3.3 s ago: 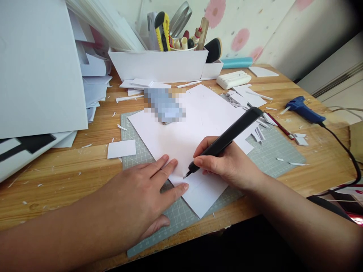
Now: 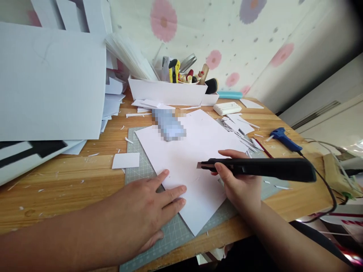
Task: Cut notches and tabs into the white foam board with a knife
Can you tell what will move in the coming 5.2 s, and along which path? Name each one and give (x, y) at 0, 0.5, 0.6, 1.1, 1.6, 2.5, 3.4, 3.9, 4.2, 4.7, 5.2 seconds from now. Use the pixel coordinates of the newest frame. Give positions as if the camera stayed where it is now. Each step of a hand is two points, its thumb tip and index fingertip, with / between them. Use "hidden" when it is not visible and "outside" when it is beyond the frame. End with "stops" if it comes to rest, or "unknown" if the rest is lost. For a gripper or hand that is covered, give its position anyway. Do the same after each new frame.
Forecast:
black utility knife: (252, 168) (245, 182) (245, 182) (245, 182) (246, 187) (242, 185) (252, 197) (268, 193) (245, 186) (244, 184) (242, 186)
right hand: (215, 164)/(219, 155) (208, 172)/(212, 167) (208, 172)/(212, 168) (207, 173)/(212, 167) (208, 174)/(213, 169) (207, 172)/(209, 169) (214, 178)/(217, 179) (218, 175)/(224, 170) (208, 172)/(212, 169) stops

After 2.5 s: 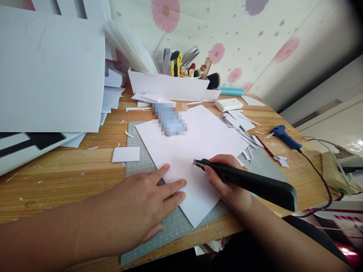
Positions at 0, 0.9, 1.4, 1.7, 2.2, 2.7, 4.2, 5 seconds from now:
black utility knife: (243, 179) (252, 190) (269, 186) (245, 180) (244, 178) (242, 179) (247, 180) (293, 183)
left hand: (168, 224)/(186, 198) (169, 222)/(186, 196) (169, 222)/(185, 196) (168, 224)/(185, 197) (169, 222)/(186, 197) (168, 223)/(186, 196) (170, 216)/(185, 196) (179, 212)/(189, 201)
right hand: (208, 167)/(210, 164) (214, 172)/(217, 173) (219, 169)/(225, 164) (209, 167)/(213, 163) (208, 166)/(212, 163) (207, 166)/(210, 164) (210, 172)/(213, 170) (244, 172)/(245, 164)

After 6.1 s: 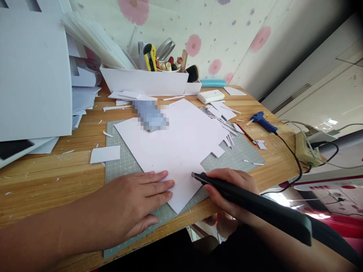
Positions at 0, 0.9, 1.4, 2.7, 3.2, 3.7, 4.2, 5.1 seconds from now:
black utility knife: (247, 199) outside hidden hidden hidden hidden hidden hidden
large notched white foam board: (172, 145) (172, 145) (172, 145) (177, 143) (180, 151) (180, 151) (178, 152) (183, 159)
left hand: (155, 214)/(175, 198) (158, 172)/(159, 154) (166, 218)/(163, 185) (166, 197)/(166, 189) (184, 219)/(180, 207) (189, 225)/(176, 208) (171, 229)/(162, 223) (157, 218)/(159, 223)
right hand: (208, 185)/(208, 180) (233, 175)/(227, 150) (213, 186)/(196, 170) (237, 161)/(229, 147) (227, 209)/(208, 201) (217, 214)/(210, 202) (224, 257)/(210, 233) (210, 247)/(200, 208)

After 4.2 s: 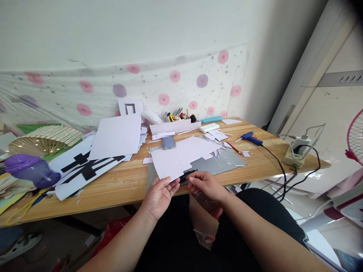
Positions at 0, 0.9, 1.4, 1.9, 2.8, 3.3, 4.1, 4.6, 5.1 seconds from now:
black utility knife: (187, 177) (187, 177) (187, 177) (187, 177) (187, 177) (187, 177) (184, 186) (208, 166) hidden
large notched white foam board: (180, 156) (184, 161) (185, 160) (185, 160) (184, 156) (183, 157) (148, 142) (139, 152) (145, 153)
small white foam board cutout: hidden hidden (181, 183) (183, 186) (216, 189) hidden hidden hidden hidden
left hand: (171, 178)/(168, 174) (168, 179)/(168, 182) unknown
right hand: (186, 180)/(187, 182) (185, 184)/(186, 176) (183, 186)/(185, 180) (182, 181)/(183, 183) (214, 181)/(209, 180) (204, 176)/(198, 171) (186, 183)/(185, 181) (209, 166)/(210, 154) (189, 199)/(188, 181)

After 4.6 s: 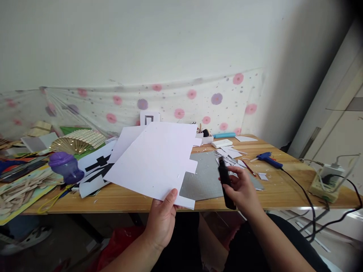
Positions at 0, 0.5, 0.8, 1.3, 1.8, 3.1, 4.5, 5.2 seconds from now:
black utility knife: (226, 184) (207, 203) (222, 205) (240, 204) (236, 205) (232, 203) (221, 209) (220, 206)
large notched white foam board: (157, 160) (162, 162) (183, 167) (195, 169) (199, 172) (196, 171) (185, 164) (169, 151)
left hand: (178, 188)/(174, 186) (182, 200)/(177, 203) (194, 203)/(187, 207) (207, 207)/(199, 218) (207, 210)/(199, 222) (204, 213)/(200, 234) (194, 200)/(187, 225) (176, 184)/(182, 192)
right hand: (223, 183)/(224, 171) (201, 215)/(201, 195) (207, 212)/(211, 212) (211, 206)/(216, 209) (208, 206)/(213, 209) (205, 203)/(207, 206) (200, 210)/(203, 214) (198, 213)/(201, 213)

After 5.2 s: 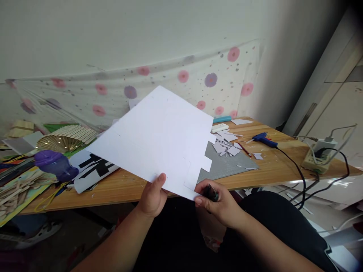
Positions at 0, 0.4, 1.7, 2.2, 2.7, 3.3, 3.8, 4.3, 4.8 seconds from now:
black utility knife: (210, 193) (213, 180) (267, 193) (263, 187) (260, 181) (249, 154) (248, 150) (255, 158) (253, 153)
large notched white foam board: (159, 140) (132, 159) (208, 188) (207, 181) (205, 175) (193, 160) stops
smartphone: hidden hidden (173, 143) (172, 142) (160, 145) stops
left hand: (167, 173)/(176, 180) (167, 179)/(166, 177) (174, 148)/(169, 140) (174, 147)/(172, 142) (159, 150)/(157, 141) (190, 171)/(197, 162) (205, 182)/(212, 172) (204, 182)/(210, 169) (203, 182)/(210, 170)
right hand: (192, 198)/(196, 198) (198, 181)/(199, 177) (262, 203)/(252, 193) unknown

